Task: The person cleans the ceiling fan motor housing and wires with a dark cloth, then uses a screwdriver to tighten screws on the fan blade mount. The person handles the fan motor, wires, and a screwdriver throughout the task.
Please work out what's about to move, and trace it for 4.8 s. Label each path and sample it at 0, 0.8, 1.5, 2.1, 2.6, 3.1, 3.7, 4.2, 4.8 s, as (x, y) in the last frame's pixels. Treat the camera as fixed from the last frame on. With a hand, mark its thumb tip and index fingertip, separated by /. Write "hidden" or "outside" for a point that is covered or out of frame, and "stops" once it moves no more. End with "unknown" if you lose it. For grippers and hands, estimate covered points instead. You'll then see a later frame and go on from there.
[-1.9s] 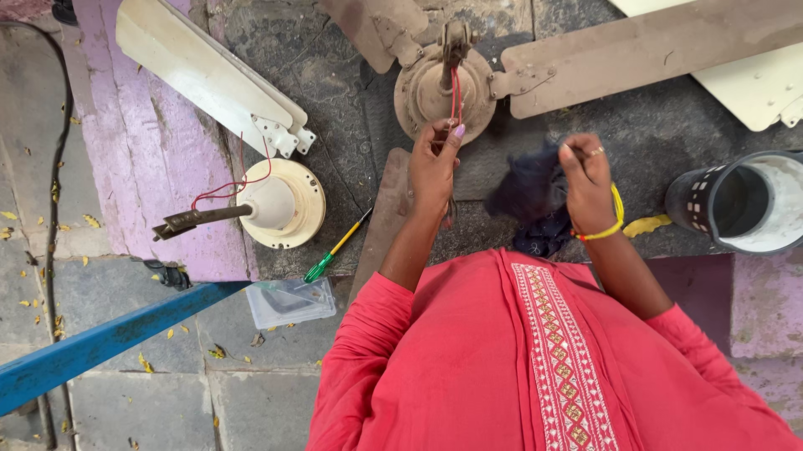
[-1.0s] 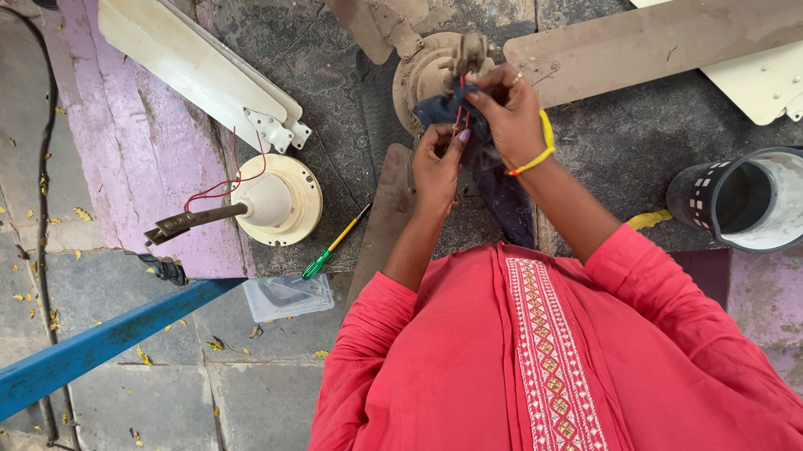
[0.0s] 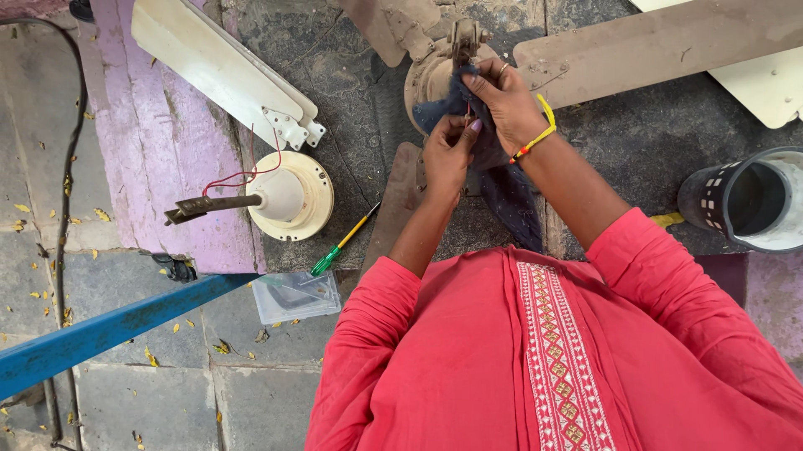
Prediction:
dark blue cloth: (489, 157) (495, 181) (504, 139) (493, 137) (498, 134) (503, 146) (512, 167) (566, 151) (549, 166)
red wires of the brown fan: (468, 113) (473, 105) (473, 103) (467, 94) (471, 82) (489, 96) (469, 102) (463, 108) (474, 116)
left hand: (476, 123)/(474, 126) (463, 123)/(462, 112) (468, 111)/(463, 111) (472, 108)/(469, 105) (458, 109)/(458, 107) (460, 116)/(459, 115) (485, 121)/(476, 123) (478, 132)/(465, 133) (494, 136)/(482, 139)
right hand: (468, 80)/(473, 77) (473, 130)/(480, 124) (504, 73)/(507, 57) (466, 57)/(477, 48) (492, 89)/(496, 76) (522, 129)/(522, 121) (548, 165)/(547, 162) (693, 119)/(664, 116) (614, 134)/(614, 114)

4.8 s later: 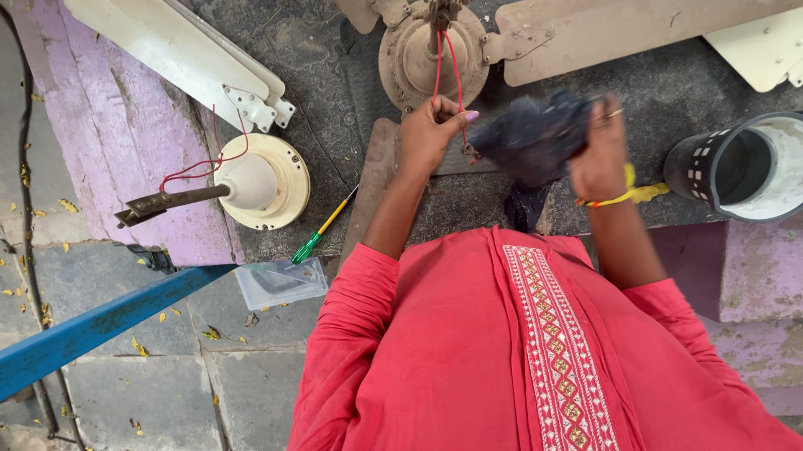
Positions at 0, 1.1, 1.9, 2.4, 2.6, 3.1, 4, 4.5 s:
dark blue cloth: (533, 144) (610, 117) (562, 128) (567, 127) (555, 130) (566, 127) stops
red wires of the brown fan: (452, 94) (450, 97) (457, 99) (462, 102) (459, 101) (465, 99) stops
left hand: (474, 115)/(462, 118) (470, 117)/(456, 120) (481, 119)/(472, 121) (487, 118)/(476, 120) (478, 116)/(467, 118) (486, 112)/(473, 112) (495, 127)/(484, 122) (501, 125)/(487, 124)
right hand: (602, 107)/(602, 85) (742, 108)/(734, 112) (477, 157)/(483, 135) (519, 126)/(522, 125) (585, 109)/(587, 107) (488, 147)/(493, 140) (500, 147)/(509, 132) (512, 136)/(520, 133)

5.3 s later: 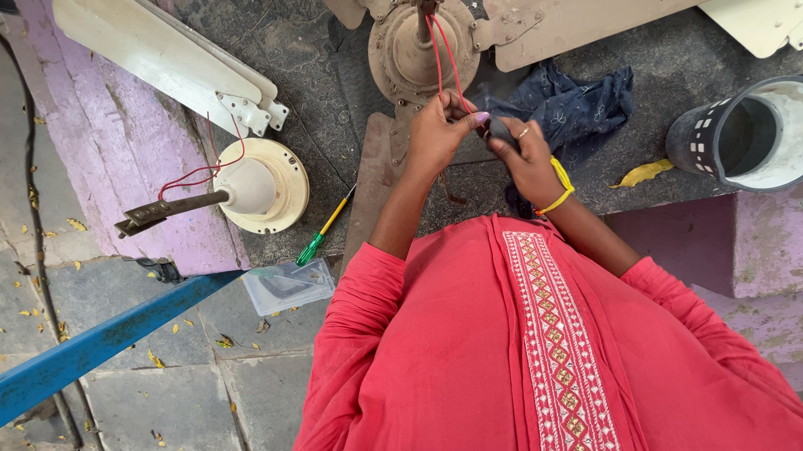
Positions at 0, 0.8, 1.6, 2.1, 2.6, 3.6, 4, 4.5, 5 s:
red wires of the brown fan: (455, 90) (462, 99) (467, 102) (466, 105) (466, 108) (462, 101) (459, 107) (458, 104) (456, 98)
left hand: (483, 117)/(470, 109) (471, 134)/(463, 120) (476, 130)/(469, 118) (475, 133)/(467, 119) (477, 134)/(459, 117) (471, 135)/(450, 121) (465, 133)/(447, 116) (468, 129)/(467, 111) (470, 138)/(466, 126)
right hand: (495, 140)/(496, 125) (540, 116)/(537, 115) (488, 140)/(493, 132) (503, 131)/(503, 127) (485, 139)/(491, 129) (490, 139)/(492, 138) (516, 138)/(519, 131) (520, 127)/(510, 114) (483, 141)/(478, 136)

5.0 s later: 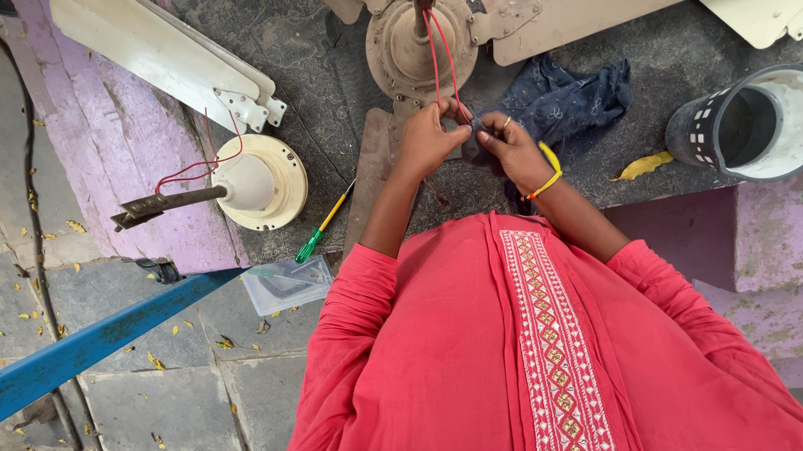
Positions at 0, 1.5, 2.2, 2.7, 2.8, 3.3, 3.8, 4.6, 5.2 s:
dark blue cloth: (560, 108) (554, 117) (550, 119) (549, 117) (549, 117) (546, 119) (555, 120) (550, 122) (546, 125)
red wires of the brown fan: (452, 93) (447, 114) (456, 119) (457, 119) (457, 119) (451, 120) (449, 122) (447, 123) (443, 123)
left hand: (466, 132)/(462, 121) (460, 135)/(449, 126) (463, 133)/(455, 127) (463, 137)/(457, 125) (463, 134)/(458, 123) (459, 133)/(452, 125) (459, 138)/(450, 125) (457, 130)/(449, 120) (452, 128)/(441, 125)
right hand: (479, 135)/(474, 131) (488, 137)/(488, 132) (468, 141)/(470, 142) (471, 143)/(478, 142) (474, 145)/(482, 145) (477, 150)/(479, 144) (517, 125)/(519, 124) (501, 137)/(496, 140) (481, 148)/(486, 145)

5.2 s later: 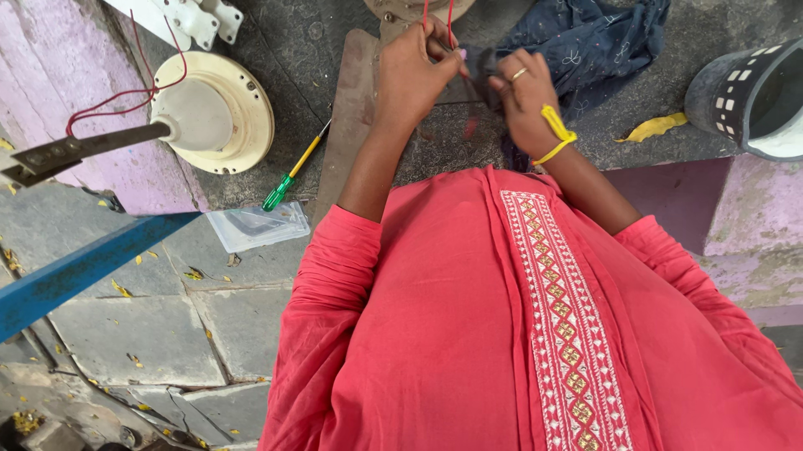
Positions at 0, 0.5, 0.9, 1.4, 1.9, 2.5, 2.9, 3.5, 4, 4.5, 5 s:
dark blue cloth: (577, 56) (575, 53) (587, 34) (596, 2) (608, 35) (626, 33) (629, 36) (604, 22) (614, 12) stops
red wires of the brown fan: (449, 44) (459, 38) (465, 21) outside outside outside outside outside outside outside outside
left hand: (461, 52)/(447, 46) (462, 47)/(446, 17) (462, 23)/outside (487, 38)/outside (473, 67)/(470, 52) (493, 59)/(491, 43) (497, 62)/(503, 38) (479, 55)/(483, 37) (478, 51)/(482, 30) (472, 48)/(480, 33) (469, 44)/(477, 34)
right hand: (493, 82)/(500, 78) (484, 85)/(487, 73) (480, 78)/(488, 54) (483, 76)/(485, 45) (488, 86)/(485, 65) (510, 56)/(503, 47) (507, 66)/(494, 52) (511, 51)/(499, 43) (495, 56)/(487, 45) (493, 54)/(485, 53) (504, 44)/(485, 44)

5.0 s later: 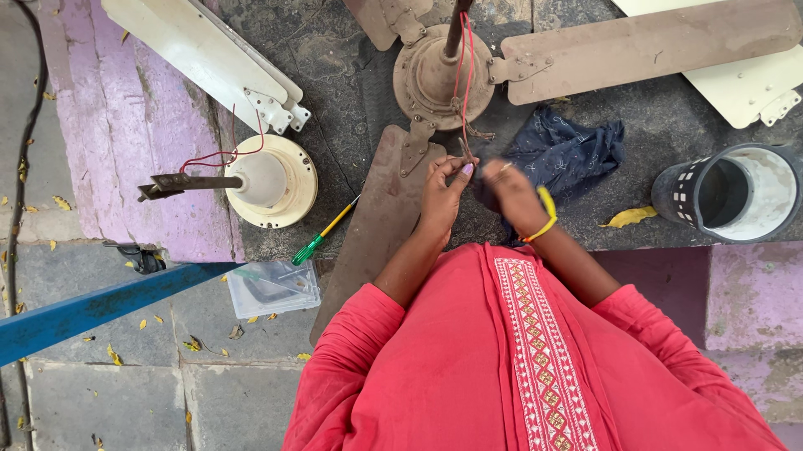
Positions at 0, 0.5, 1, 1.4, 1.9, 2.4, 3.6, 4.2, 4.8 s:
dark blue cloth: (558, 157) (557, 154) (555, 153) (558, 154) (545, 161) (548, 157) (531, 128) (535, 142) (543, 147)
red wires of the brown fan: (464, 110) (456, 117) (450, 115) (454, 111) (451, 102) (461, 94) (457, 84) (460, 91) (464, 111)
left hand: (468, 167)/(474, 162) (464, 167)/(469, 162) (456, 164)/(462, 157) (460, 161)/(465, 155) (447, 160)/(449, 154) (452, 155)/(449, 143) (454, 114)/(453, 115) (456, 121)/(455, 125) (457, 167)/(455, 160)
right hand: (491, 169)/(479, 168) (484, 189)/(488, 188) (490, 189)/(492, 189) (491, 182)/(495, 176) (571, 150)/(544, 155) (598, 134)/(584, 127) (452, 51)/(450, 53) (459, 56)/(460, 56) (464, 123)/(464, 123)

